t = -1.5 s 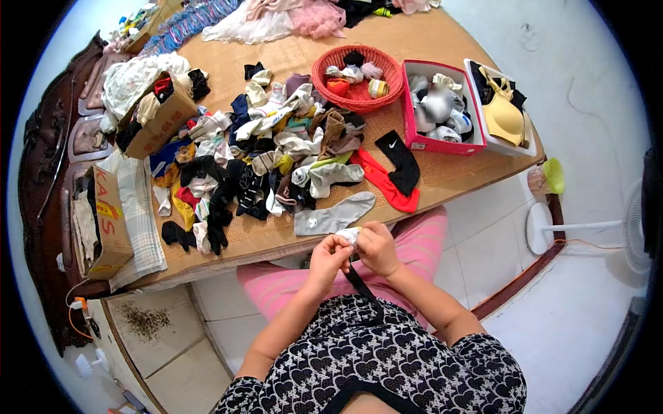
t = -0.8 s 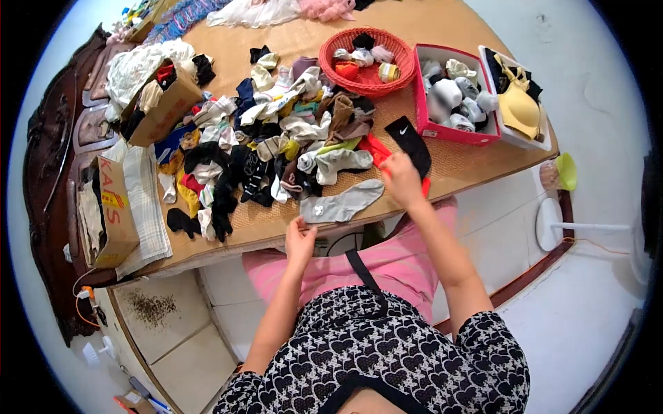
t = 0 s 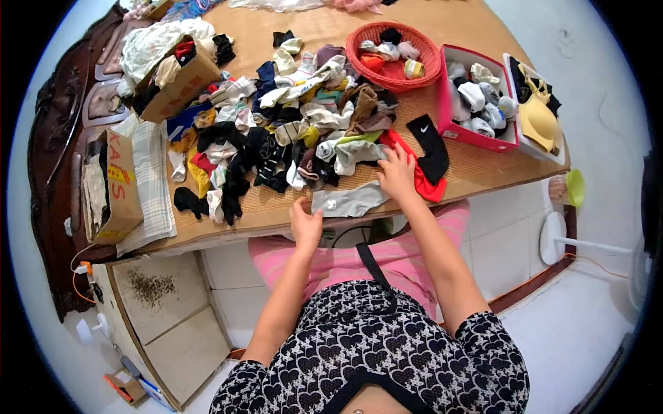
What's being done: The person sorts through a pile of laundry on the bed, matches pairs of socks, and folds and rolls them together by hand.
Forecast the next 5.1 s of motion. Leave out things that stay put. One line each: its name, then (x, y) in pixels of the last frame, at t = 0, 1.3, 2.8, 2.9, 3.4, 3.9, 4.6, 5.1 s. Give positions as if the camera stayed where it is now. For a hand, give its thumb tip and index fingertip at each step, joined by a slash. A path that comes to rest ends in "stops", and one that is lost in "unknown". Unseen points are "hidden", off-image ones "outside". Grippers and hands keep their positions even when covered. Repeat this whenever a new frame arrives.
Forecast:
grey sock with blue print: hidden hidden (198, 115) (214, 130) (238, 176) (268, 194) (261, 193) (253, 189)
white XTEP socks: (302, 87) (302, 87) (302, 87) (302, 87) (302, 87) (302, 87) (302, 87) (290, 94)
left hand: (317, 212)/(305, 202) (216, 184)/(210, 180) (189, 121)/(190, 112) (194, 126)/(189, 116) (241, 188)/(218, 164) (274, 206)/(261, 183) (259, 196)/(248, 181) (285, 193)/(274, 169)
right hand: (379, 172)/(379, 162) (348, 197)/(351, 178) (353, 193)/(353, 176) (354, 193)/(354, 176) (356, 194)/(356, 178) (398, 198)/(394, 191) (310, 164)/(300, 144) (294, 113)/(287, 106)

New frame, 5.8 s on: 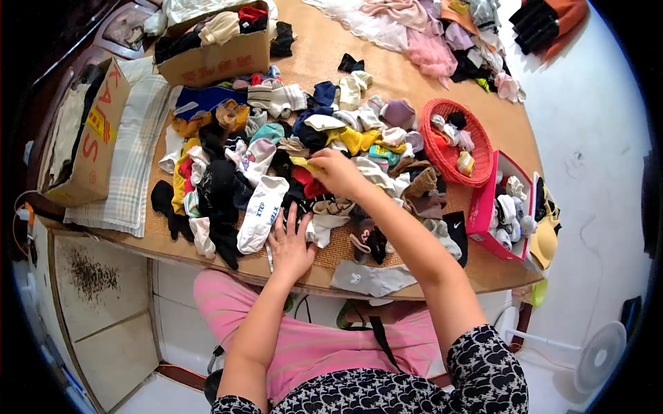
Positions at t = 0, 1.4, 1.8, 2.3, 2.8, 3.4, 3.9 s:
tan ribbed sock with cream ends: hidden (314, 223) (298, 218) (304, 216) (305, 225) (324, 266) (310, 248)
tan ribbed sock with cream ends: hidden hidden (343, 83) (351, 99) (340, 190) (368, 269) (343, 296)
left hand: (311, 245)/(308, 216) (331, 261)/(281, 225) (303, 231)/(314, 224) (298, 220)/(321, 222) (311, 232)/(326, 230) (331, 274)/(347, 274) (328, 270)/(338, 268)
right hand: (313, 175)/(308, 161) (348, 223)/(331, 215) (341, 107)/(335, 96) (362, 94)/(362, 85) (361, 202)/(373, 217) (373, 278)/(368, 272) (366, 328)/(369, 319)

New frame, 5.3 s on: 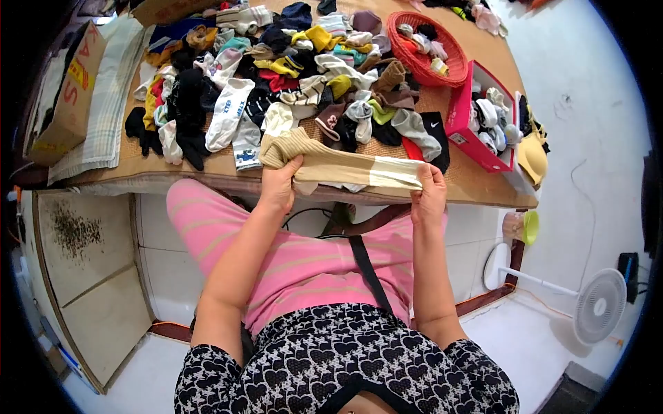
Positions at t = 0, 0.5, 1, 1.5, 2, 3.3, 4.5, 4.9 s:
tan ribbed sock with cream ends: (276, 145) (301, 172) (323, 209) (309, 179) (301, 196) (365, 185) (332, 115) (377, 125)
tan ribbed sock with cream ends: (347, 168) (403, 172) (306, 153) (304, 198) (308, 208) (384, 188) (474, 165) (464, 144)
left hand: (301, 156)/(293, 140) (292, 160)/(315, 156) (305, 177)/(327, 173) (311, 191)/(330, 194) (282, 157)/(287, 146) (374, 166)/(379, 171) (301, 82)/(333, 63) (361, 122)/(366, 96)
right hand: (426, 165)/(422, 166) (477, 162)/(471, 160) (356, 125)/(354, 105) (312, 193)/(314, 194) (315, 221)/(318, 205) (380, 194)/(391, 175) (505, 151)/(496, 145) (465, 138)/(471, 149)

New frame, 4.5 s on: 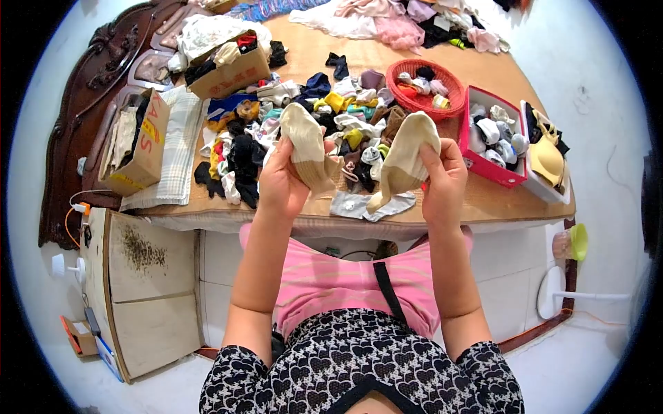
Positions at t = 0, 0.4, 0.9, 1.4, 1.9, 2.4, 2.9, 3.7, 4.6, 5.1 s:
tan ribbed sock with cream ends: (308, 152) (331, 152) (361, 180) (398, 176) (409, 187) (407, 189) (411, 158) (369, 213) (362, 220) (371, 242)
tan ribbed sock with cream ends: (405, 162) (395, 150) (373, 169) (406, 180) (416, 191) (413, 194) (419, 155) (374, 209) (375, 220) (379, 242)
left hand: (286, 137)/(305, 124) (317, 152)/(324, 138) (342, 177)/(320, 143) (392, 224)/(398, 197) (373, 235)/(379, 227) (351, 238)/(355, 234) (377, 232)/(387, 255) (388, 237)/(385, 214) (357, 210)/(371, 204) (370, 216)/(390, 215)
right hand: (428, 145)/(426, 143) (396, 146)/(408, 153) (387, 146)/(388, 141) (429, 123)/(422, 117) (458, 133)/(458, 130) (465, 144)/(463, 142) (427, 146)/(432, 140) (387, 228)/(394, 229) (394, 264)/(389, 260) (389, 271)/(385, 267)

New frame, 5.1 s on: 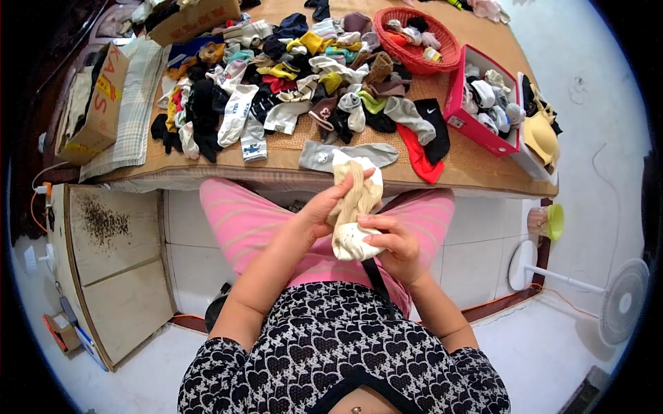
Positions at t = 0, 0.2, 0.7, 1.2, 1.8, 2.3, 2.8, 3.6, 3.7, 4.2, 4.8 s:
tan ribbed sock with cream ends: (350, 205) (361, 226) (383, 151) (352, 179) (350, 182) (366, 193) (363, 202) (370, 185) (375, 186) (363, 199) (357, 191)
tan ribbed sock with cream ends: (359, 205) (367, 228) (388, 149) (357, 179) (355, 182) (370, 191) (367, 202) (373, 185) (379, 186) (367, 199) (360, 191)
left hand: (349, 174)/(372, 173) (371, 192)/(390, 205) (345, 178)/(362, 228) (360, 197)/(370, 178) (358, 201)/(368, 181) (371, 211)/(373, 185) (353, 202)/(368, 185) (351, 196)/(350, 163) (349, 196)/(353, 168) (347, 208)/(365, 187) (352, 209)/(357, 175)
right hand: (372, 241)/(368, 239) (371, 248)/(372, 245) (402, 163)/(416, 154) (367, 228)/(369, 213) (366, 221)/(364, 204) (366, 210)/(371, 199) (386, 206)/(385, 200) (369, 200)/(382, 181) (375, 202)/(386, 181) (374, 209)/(366, 187) (377, 184)/(378, 178)

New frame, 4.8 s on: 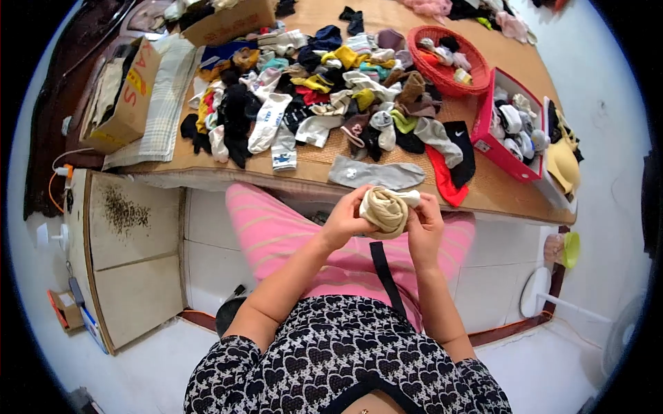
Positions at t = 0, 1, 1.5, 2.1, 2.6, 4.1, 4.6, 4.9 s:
tan ribbed sock with cream ends: (384, 211) (363, 212) (365, 214) (369, 211) (372, 211) (377, 195) (383, 204) (372, 199)
tan ribbed sock with cream ends: (387, 211) (365, 212) (367, 214) (371, 212) (376, 211) (379, 194) (386, 204) (375, 199)
left hand: (379, 228)/(386, 196) (343, 220)/(370, 189) (350, 222)/(372, 192) (351, 219)/(379, 196) (357, 216)/(379, 192) (372, 209)/(378, 182) (379, 213)/(387, 202) (371, 200)/(374, 202)
right hand: (405, 206)/(406, 200) (403, 203)/(386, 204) (388, 207)/(384, 203) (401, 197)/(384, 196) (415, 195)/(402, 196) (384, 211)/(387, 197) (387, 200)/(389, 187) (378, 202)/(382, 189)

